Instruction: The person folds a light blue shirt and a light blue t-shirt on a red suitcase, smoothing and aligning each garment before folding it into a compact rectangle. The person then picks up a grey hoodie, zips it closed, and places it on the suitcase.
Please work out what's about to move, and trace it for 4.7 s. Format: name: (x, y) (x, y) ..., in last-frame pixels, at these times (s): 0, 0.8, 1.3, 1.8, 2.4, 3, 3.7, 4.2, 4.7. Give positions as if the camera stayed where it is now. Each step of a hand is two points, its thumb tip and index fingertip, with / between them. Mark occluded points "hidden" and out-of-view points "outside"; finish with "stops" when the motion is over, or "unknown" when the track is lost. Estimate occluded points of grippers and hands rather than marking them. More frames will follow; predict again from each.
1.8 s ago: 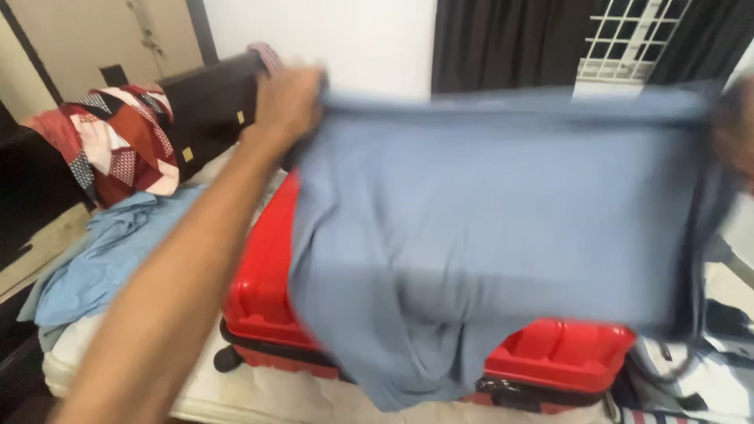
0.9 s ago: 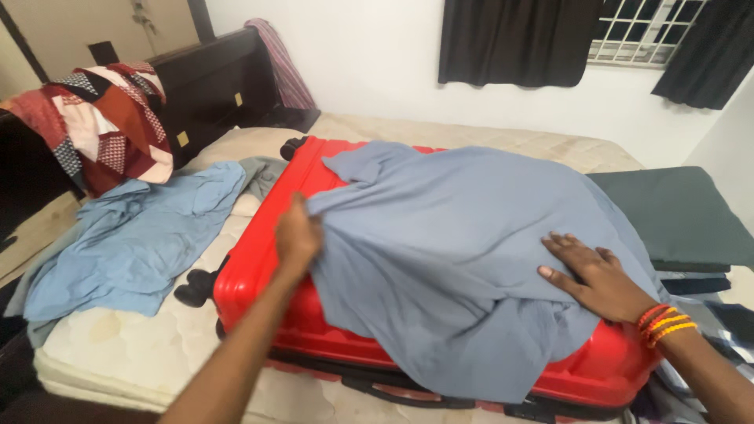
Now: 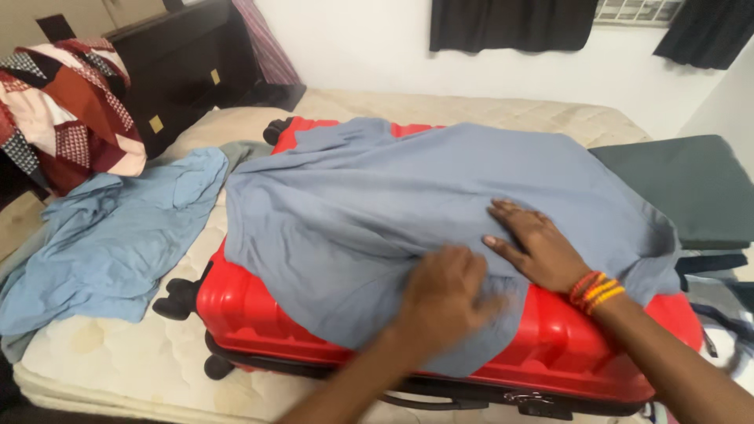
grey-blue t-shirt: (442, 218) (447, 233) (436, 265) (431, 269) (421, 260) (433, 246) (464, 213) (451, 216) (428, 226)
left hand: (500, 294)/(473, 266) (305, 284)/(305, 301) (271, 358)/(267, 368) (193, 287)/(199, 285) (242, 213)/(221, 195) (291, 145)/(278, 144) (314, 83)/(310, 77) (347, 112)/(333, 113) (249, 178)/(230, 205)
right hand: (494, 244)/(494, 210) (699, 329)/(696, 287) (724, 410)/(708, 367) (612, 304)/(617, 276) (546, 213)/(565, 197) (606, 176)/(609, 177) (627, 142)/(629, 144) (568, 147)/(584, 148) (584, 225)/(591, 196)

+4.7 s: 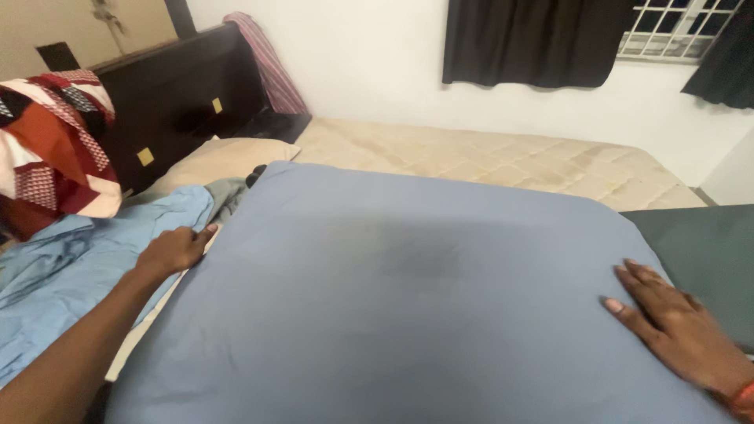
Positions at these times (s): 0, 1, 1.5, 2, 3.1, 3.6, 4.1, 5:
grey-blue t-shirt: (418, 294) (419, 320) (415, 323) (415, 316) (432, 333) (423, 316) (421, 319) (417, 328)
left hand: (219, 226)/(199, 254) (153, 339)/(144, 358) (115, 354)/(113, 372) (101, 383)/(98, 396) outside outside (145, 384)/(116, 381) (69, 401)/(64, 388)
right hand: (611, 308)/(619, 268) outside outside outside outside outside outside outside

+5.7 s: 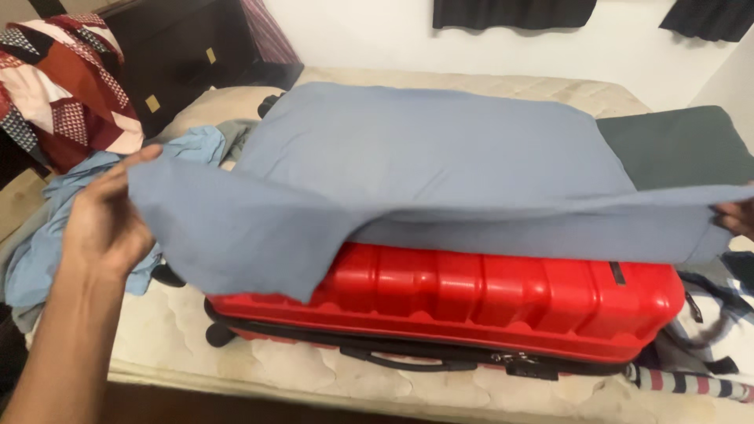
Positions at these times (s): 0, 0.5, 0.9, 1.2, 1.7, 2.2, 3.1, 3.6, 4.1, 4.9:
left hand: (135, 174)/(156, 152) (234, 157)/(234, 163) (244, 187)/(238, 188) (240, 179)/(236, 177) (253, 135)/(246, 138) (247, 182)/(237, 182) (322, 213)/(313, 182) (229, 201)/(205, 208) (191, 201)/(188, 234) (178, 208)/(163, 204)
right hand: (727, 190)/(714, 189) (648, 182)/(656, 179) (460, 210)/(459, 192) (339, 241)/(325, 211) (358, 150)/(359, 147) (370, 188)/(362, 181) (346, 222)/(346, 184) (405, 218)/(407, 178) (594, 227)/(617, 204) (663, 241)/(671, 246)

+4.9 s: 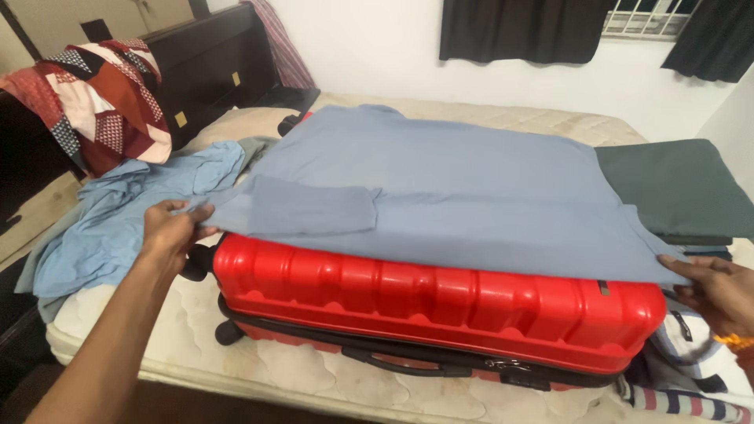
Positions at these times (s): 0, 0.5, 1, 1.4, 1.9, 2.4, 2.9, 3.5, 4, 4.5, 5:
grey-blue t-shirt: (442, 194) (444, 219) (436, 217) (431, 232) (438, 234) (442, 234) (443, 231) (446, 245) (441, 245) (436, 243) (431, 244)
left hand: (207, 209)/(193, 205) (198, 261)/(185, 258) (299, 190)/(285, 180) (381, 198)/(375, 173) (341, 151)/(309, 133) (322, 132)/(298, 136) (297, 108)/(287, 104) (254, 183)/(240, 176) (270, 157)/(268, 156) (289, 189)/(269, 188) (281, 198)/(270, 204)
right hand: (666, 263)/(674, 267) (679, 298)/(693, 306) (598, 217)/(613, 210) (500, 211)/(507, 188) (568, 175)/(582, 161) (606, 173)/(605, 160) (631, 168)/(634, 163) (673, 218)/(673, 213) (640, 214)/(635, 203) (456, 189)/(460, 189) (395, 189)/(400, 174)

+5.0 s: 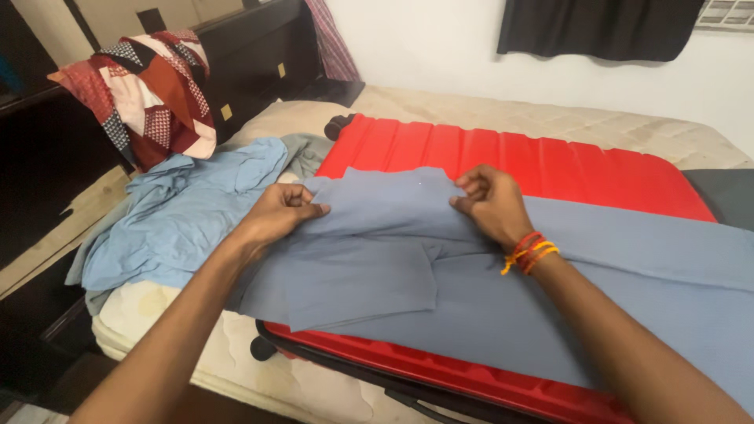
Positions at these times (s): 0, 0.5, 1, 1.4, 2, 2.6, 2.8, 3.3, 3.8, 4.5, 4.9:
grey-blue t-shirt: (495, 277) (502, 280) (503, 281) (500, 283) (502, 277) (495, 272) (483, 261) (471, 259) (487, 256) (486, 262) (486, 253)
left hand: (326, 211)/(313, 217) (353, 189)/(338, 196) (344, 215)/(357, 181) (341, 222)/(330, 195) (396, 218)/(390, 193) (397, 231)/(383, 197) (388, 222)/(377, 189) (375, 214)/(368, 182) (388, 208)/(376, 184) (578, 283)/(554, 234) (733, 397)/(721, 307)
right hand: (453, 207)/(460, 190) (447, 197)/(449, 183) (456, 216)/(442, 184) (455, 211)/(454, 200) (409, 224)/(410, 204) (425, 282)/(425, 228) (411, 270)/(413, 220) (397, 258)/(403, 211) (525, 286)/(537, 235) (748, 345)/outside outside

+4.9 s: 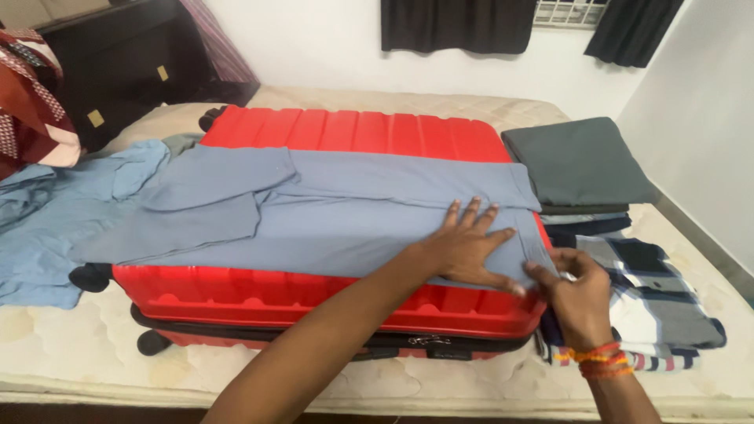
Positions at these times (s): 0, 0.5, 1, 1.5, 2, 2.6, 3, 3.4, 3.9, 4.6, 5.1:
grey-blue t-shirt: (336, 214) (338, 212) (343, 218) (331, 216) (297, 220) (279, 220) (282, 217) (290, 219) (287, 219) (290, 218) (354, 218)
left hand: (510, 286)/(507, 225) (549, 221)/(527, 231) (558, 215)/(538, 207) (549, 175)/(511, 172) (424, 130)/(441, 131) (364, 178)/(357, 166) (361, 178)/(358, 165) (400, 204)/(390, 178) (397, 202)/(383, 175) (388, 195)/(384, 174) (458, 169)/(451, 157)
right hand: (533, 265)/(548, 257) (560, 242)/(533, 235) (541, 196)/(500, 178) (559, 189)/(509, 166) (448, 129)/(430, 133) (397, 152)/(387, 163) (398, 198)/(408, 182) (404, 214)/(414, 189) (422, 214)/(444, 196) (411, 204)/(412, 196) (475, 208)/(474, 174)

